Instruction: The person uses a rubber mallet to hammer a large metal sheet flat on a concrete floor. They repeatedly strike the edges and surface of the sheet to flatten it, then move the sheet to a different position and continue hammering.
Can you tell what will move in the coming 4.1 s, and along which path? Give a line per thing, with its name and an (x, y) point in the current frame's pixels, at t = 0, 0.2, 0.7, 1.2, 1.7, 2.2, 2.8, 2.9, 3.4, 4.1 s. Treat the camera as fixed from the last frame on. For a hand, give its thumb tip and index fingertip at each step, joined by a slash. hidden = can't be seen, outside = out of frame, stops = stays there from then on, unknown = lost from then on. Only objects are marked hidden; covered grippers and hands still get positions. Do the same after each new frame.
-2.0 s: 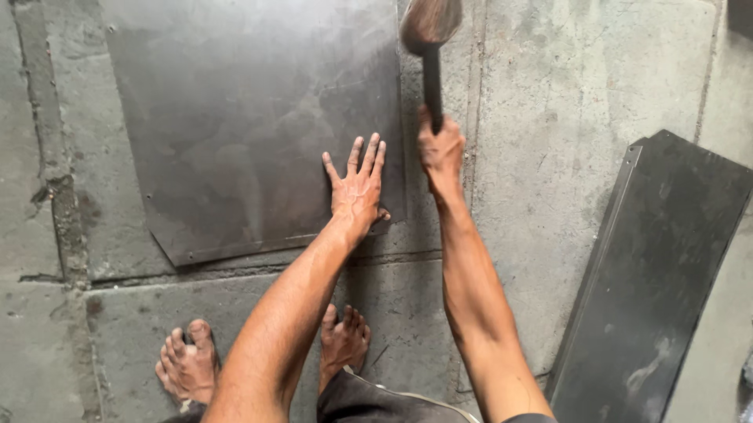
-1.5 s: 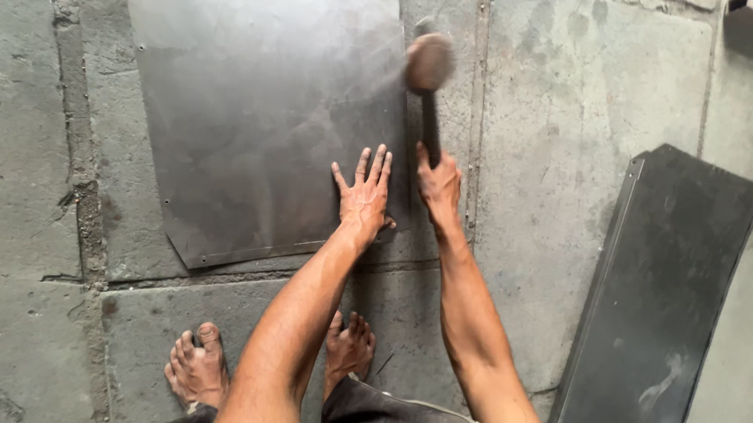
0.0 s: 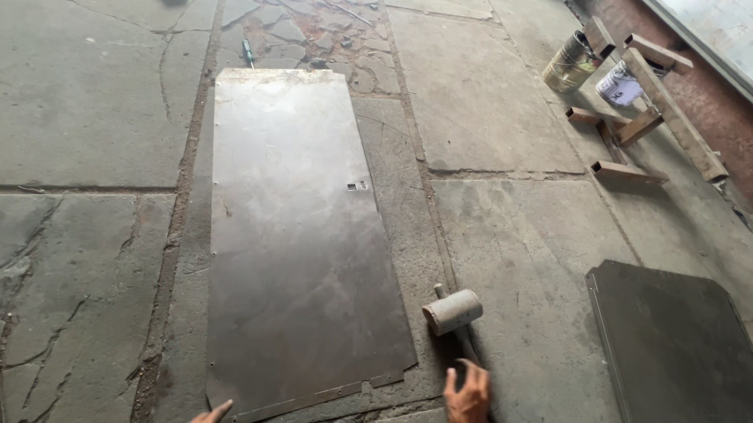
large metal sheet with small square cutouts: (296, 217) (296, 217) (299, 219) (298, 220) (297, 222) (297, 221) (298, 221) (297, 222) (300, 234) (287, 260)
left hand: (244, 402)/(224, 377) (235, 397)/(205, 385) (233, 417)/(208, 400) (222, 403)/(212, 402) (219, 412)/(211, 417) (218, 415)/(210, 420) (217, 417)/(208, 422) (216, 419)/outside outside outside
right hand: (450, 369)/(463, 359) (414, 363)/(425, 353) (410, 349)/(424, 346) (412, 349)/(411, 356) (407, 355)/(410, 360) (407, 355)/(411, 360) (407, 356)/(413, 361) (407, 356)/(413, 362) (415, 385)/(419, 392) outside

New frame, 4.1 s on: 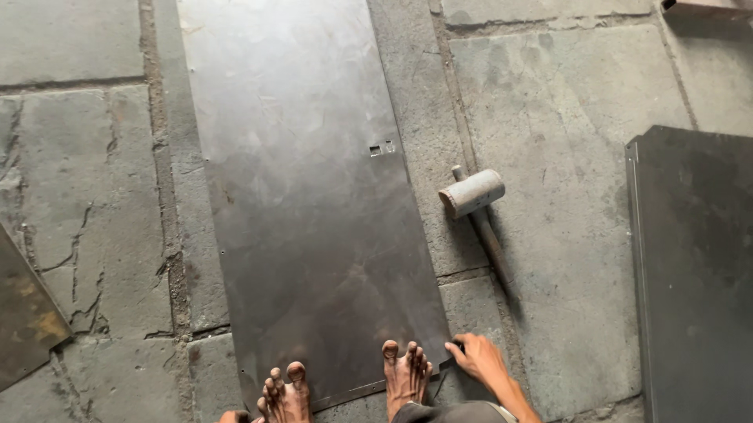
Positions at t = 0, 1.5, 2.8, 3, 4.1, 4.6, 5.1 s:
wooden-handled mallet: (474, 200) hidden (441, 165) (485, 154) (434, 83) (470, 59) (426, 41)
left hand: (260, 402)/(249, 399) (341, 133)/(353, 98) (354, 94)/(360, 33) stops
right hand: (448, 342)/(458, 339) (494, 163)/(513, 158) (401, 209)/(403, 219) (415, 187)/(421, 200) (403, 136)/(406, 153) (405, 113)/(410, 129) (389, 91)/(392, 107)

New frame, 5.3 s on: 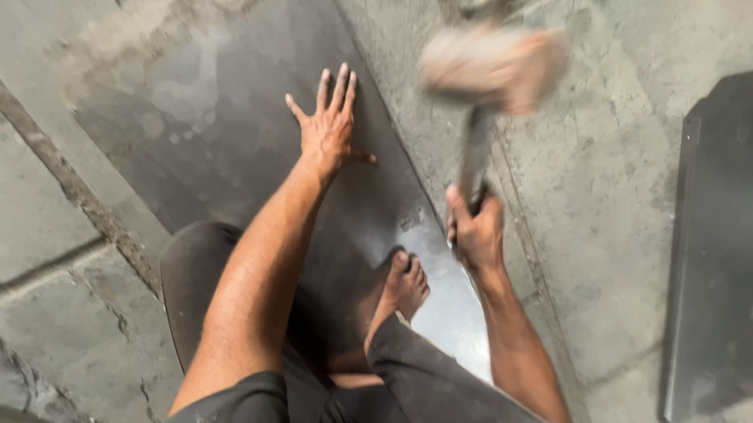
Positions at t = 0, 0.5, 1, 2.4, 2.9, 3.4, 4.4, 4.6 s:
wooden-handled mallet: (487, 85) (527, 63) (371, 36) outside outside outside (460, 97) (413, 123)
left hand: (372, 168)/(349, 76) (372, 166)/(339, 74) (368, 164)/(338, 72) (333, 98)/outside (334, 98)/outside (336, 99)/outside (365, 151)/(342, 74) (369, 158)/(345, 80)
right hand: (447, 193)/(452, 202) (429, 156)/(437, 158) (385, 118)/(394, 124) outside (362, 22)/(373, 34) (405, 82)/(411, 89) (439, 177)/(447, 179) (432, 190)/(441, 192)

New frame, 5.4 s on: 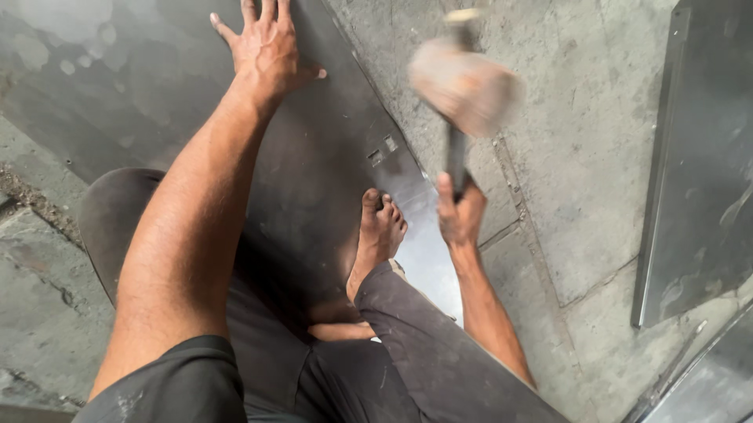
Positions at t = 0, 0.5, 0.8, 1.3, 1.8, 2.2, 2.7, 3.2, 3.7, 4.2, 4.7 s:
wooden-handled mallet: (461, 96) (475, 163) (491, 184) (488, 184) (613, 167) (558, 134) (569, 191) (439, 146) (468, 147) (549, 186) (469, 191)
left hand: (318, 74)/outside (345, 113)/(304, 21) (357, 140)/(323, 51) (360, 144)/(326, 56) (358, 142)/(321, 58) (358, 143)/(325, 66) (357, 142)/(324, 68) (356, 140)/(325, 66) (359, 144)/(325, 68) (359, 144)/(328, 74) (359, 142)/(330, 75)
right hand: (442, 181)/(443, 190) (454, 212)/(462, 209) (458, 227)/(460, 230) (460, 240)/(467, 241) (490, 207)/(487, 197) (464, 197)/(465, 192) (469, 205)/(468, 205) (451, 207)/(465, 206) (454, 217)/(462, 218) (482, 243)/(479, 244) (461, 239)/(469, 241)

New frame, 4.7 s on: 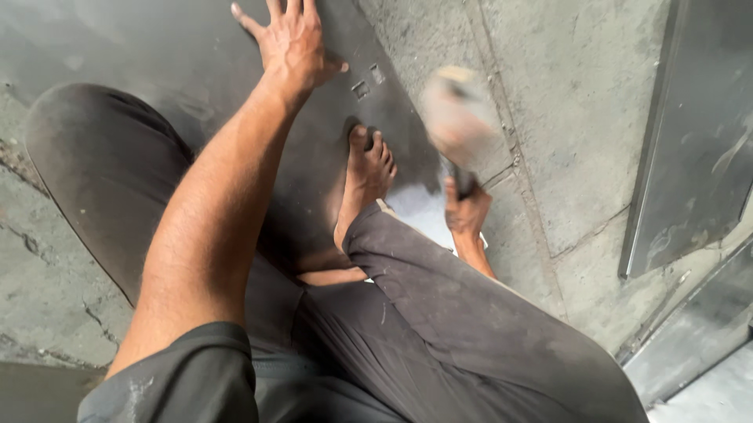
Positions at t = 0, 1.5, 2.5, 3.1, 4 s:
wooden-handled mallet: (461, 127) (402, 7) outside outside outside
left hand: (342, 71)/outside (338, 68)/outside outside outside outside
right hand: (452, 178)/(461, 184) (417, 90)/(428, 103) outside outside (373, 33)/(392, 51)

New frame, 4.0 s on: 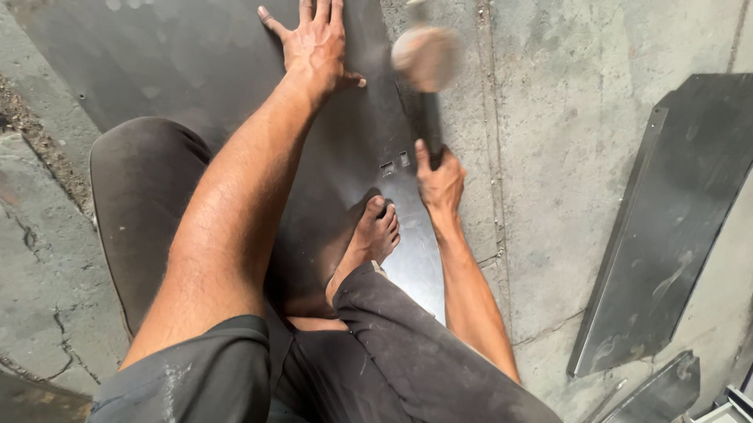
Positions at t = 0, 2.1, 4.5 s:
wooden-handled mallet: (425, 66) (428, 8) outside
left hand: (362, 88)/outside (333, 18)/outside outside
right hand: (419, 140)/(428, 154) (426, 92)/(432, 111) outside

